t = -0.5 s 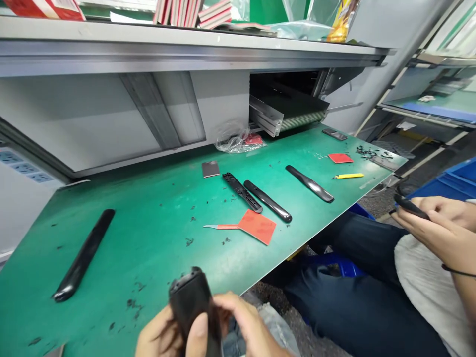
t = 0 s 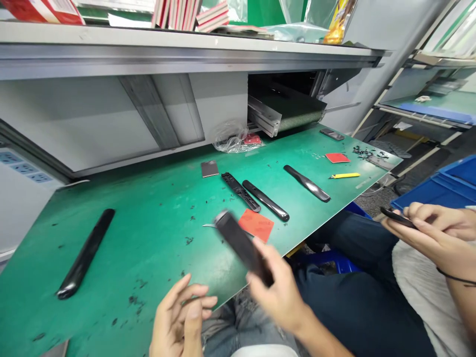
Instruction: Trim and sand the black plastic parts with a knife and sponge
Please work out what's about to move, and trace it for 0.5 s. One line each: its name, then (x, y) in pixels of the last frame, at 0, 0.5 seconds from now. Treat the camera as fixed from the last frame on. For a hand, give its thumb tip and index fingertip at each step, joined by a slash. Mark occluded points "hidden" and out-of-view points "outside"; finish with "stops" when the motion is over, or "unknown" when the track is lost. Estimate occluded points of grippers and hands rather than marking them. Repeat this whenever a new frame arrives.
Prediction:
long black plastic shell: (244, 248) (279, 184)
left hand: (190, 295)/(184, 279) outside/(79, 350)
right hand: (253, 271)/(252, 238) (284, 193)/(289, 186)

